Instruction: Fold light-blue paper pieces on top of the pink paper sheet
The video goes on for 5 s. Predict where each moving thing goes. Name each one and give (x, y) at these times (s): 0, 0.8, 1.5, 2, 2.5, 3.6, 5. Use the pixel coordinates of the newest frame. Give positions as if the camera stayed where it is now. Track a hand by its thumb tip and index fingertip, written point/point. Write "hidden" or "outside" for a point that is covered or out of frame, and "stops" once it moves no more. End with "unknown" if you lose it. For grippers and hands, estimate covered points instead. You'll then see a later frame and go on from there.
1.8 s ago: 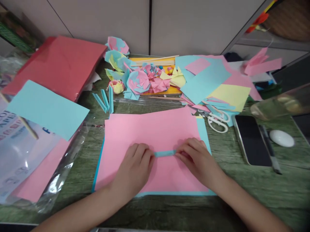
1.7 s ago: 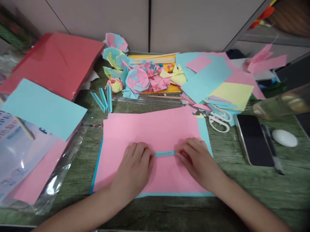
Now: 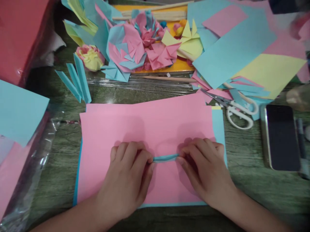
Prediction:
narrow folded light-blue paper strip: (165, 158) (165, 158) (165, 158) (165, 158) (164, 158) (169, 162) (169, 165)
left hand: (149, 167)/(151, 163) (151, 164)/(149, 164) (150, 164)/(147, 163) (147, 164)/(152, 155) (147, 164)/(168, 160) (171, 200)/(168, 169) (175, 206)/(172, 172)
right hand: (182, 159)/(182, 157) (182, 156)/(182, 157) (182, 156)/(184, 159) (181, 156)/(183, 153) (181, 157)/(178, 147) (185, 159)/(182, 149) (183, 158)/(180, 150)

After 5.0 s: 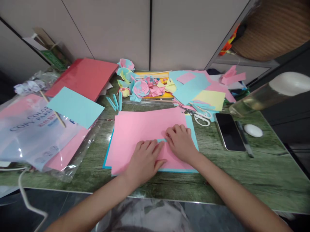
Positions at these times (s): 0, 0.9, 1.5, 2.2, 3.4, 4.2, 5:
narrow folded light-blue paper strip: (161, 140) (159, 141) (166, 135) (168, 137) (165, 141) (166, 138) (159, 137)
left hand: (164, 159)/(163, 143) (153, 146)/(156, 141) (156, 139)/(160, 138) (159, 138)/(162, 135) (160, 144)/(161, 143) (158, 139)/(158, 137) (159, 140)/(160, 130)
right hand: (168, 136)/(168, 135) (167, 137)/(169, 138) (168, 138)/(168, 136) (175, 138)/(174, 129) (169, 146)/(170, 143) (173, 137)/(176, 136) (169, 136)/(172, 134)

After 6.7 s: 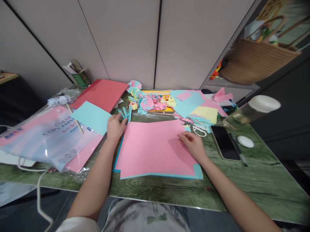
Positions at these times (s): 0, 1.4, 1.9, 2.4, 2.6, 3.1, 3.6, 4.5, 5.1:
light-blue rectangular paper sheet: (91, 117) (165, 145) (160, 144) (158, 141) (158, 142) (159, 141) (159, 141) (160, 144) (160, 145)
left hand: (124, 118)/(121, 112) (168, 159)/(176, 153) (161, 164)/(169, 155) (166, 161)/(166, 145) (165, 163)/(164, 145) (162, 157)/(160, 141) (163, 155)/(160, 143) (161, 159)/(160, 143) (161, 159)/(161, 144)

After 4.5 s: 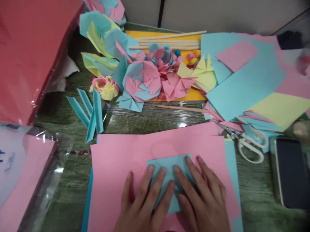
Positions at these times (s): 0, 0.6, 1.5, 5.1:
left hand: (175, 231)/(172, 185) (174, 226)/(173, 186) (173, 218)/(172, 183) (175, 218)/(171, 183)

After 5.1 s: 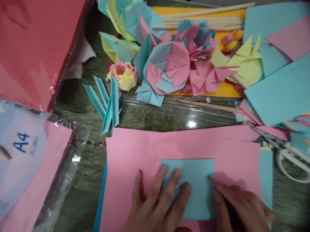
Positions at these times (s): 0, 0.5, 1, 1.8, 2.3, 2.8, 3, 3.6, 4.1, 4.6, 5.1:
left hand: (192, 227)/(188, 188) (192, 226)/(188, 187) (191, 225)/(189, 187) (190, 223)/(188, 188) (184, 221)/(186, 187) (186, 221)/(187, 187) (188, 226)/(189, 188) (191, 231)/(194, 191) outside/(194, 197) stops

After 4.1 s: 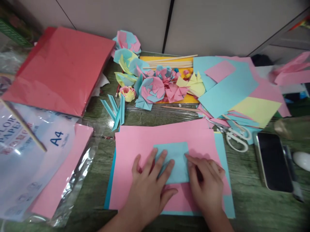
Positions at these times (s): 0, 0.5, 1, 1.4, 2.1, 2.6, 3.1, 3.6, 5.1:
left hand: (174, 189)/(175, 164) (175, 188)/(175, 163) (174, 188)/(175, 164) (174, 188)/(175, 163) (175, 188)/(175, 163) (175, 189)/(175, 162) (176, 189)/(174, 162) (175, 189)/(174, 162) (170, 154)/(173, 152)

